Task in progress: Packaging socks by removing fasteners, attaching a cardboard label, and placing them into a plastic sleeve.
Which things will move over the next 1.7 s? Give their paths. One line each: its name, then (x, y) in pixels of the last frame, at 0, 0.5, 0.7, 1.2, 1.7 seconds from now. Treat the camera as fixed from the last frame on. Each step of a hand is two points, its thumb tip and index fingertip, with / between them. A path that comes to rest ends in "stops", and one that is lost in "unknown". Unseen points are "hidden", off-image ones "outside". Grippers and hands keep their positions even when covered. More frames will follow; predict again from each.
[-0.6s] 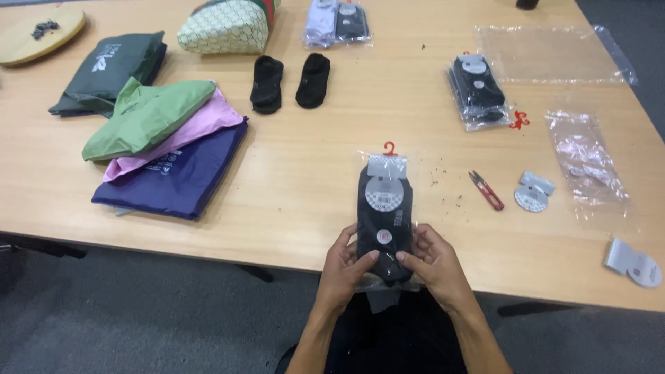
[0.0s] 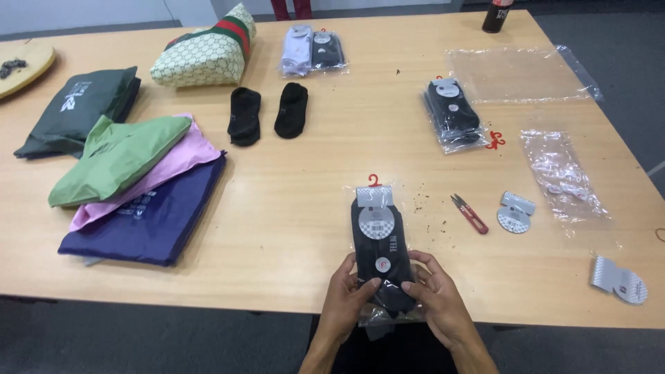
black socks in clear plastic sleeve with red hook: (379, 252) (382, 234) (383, 235) (369, 251) (377, 246)
left hand: (381, 278)/(377, 253) (375, 280)/(381, 273) (375, 277)/(374, 266) (373, 285)/(361, 269) (379, 280)/(369, 256)

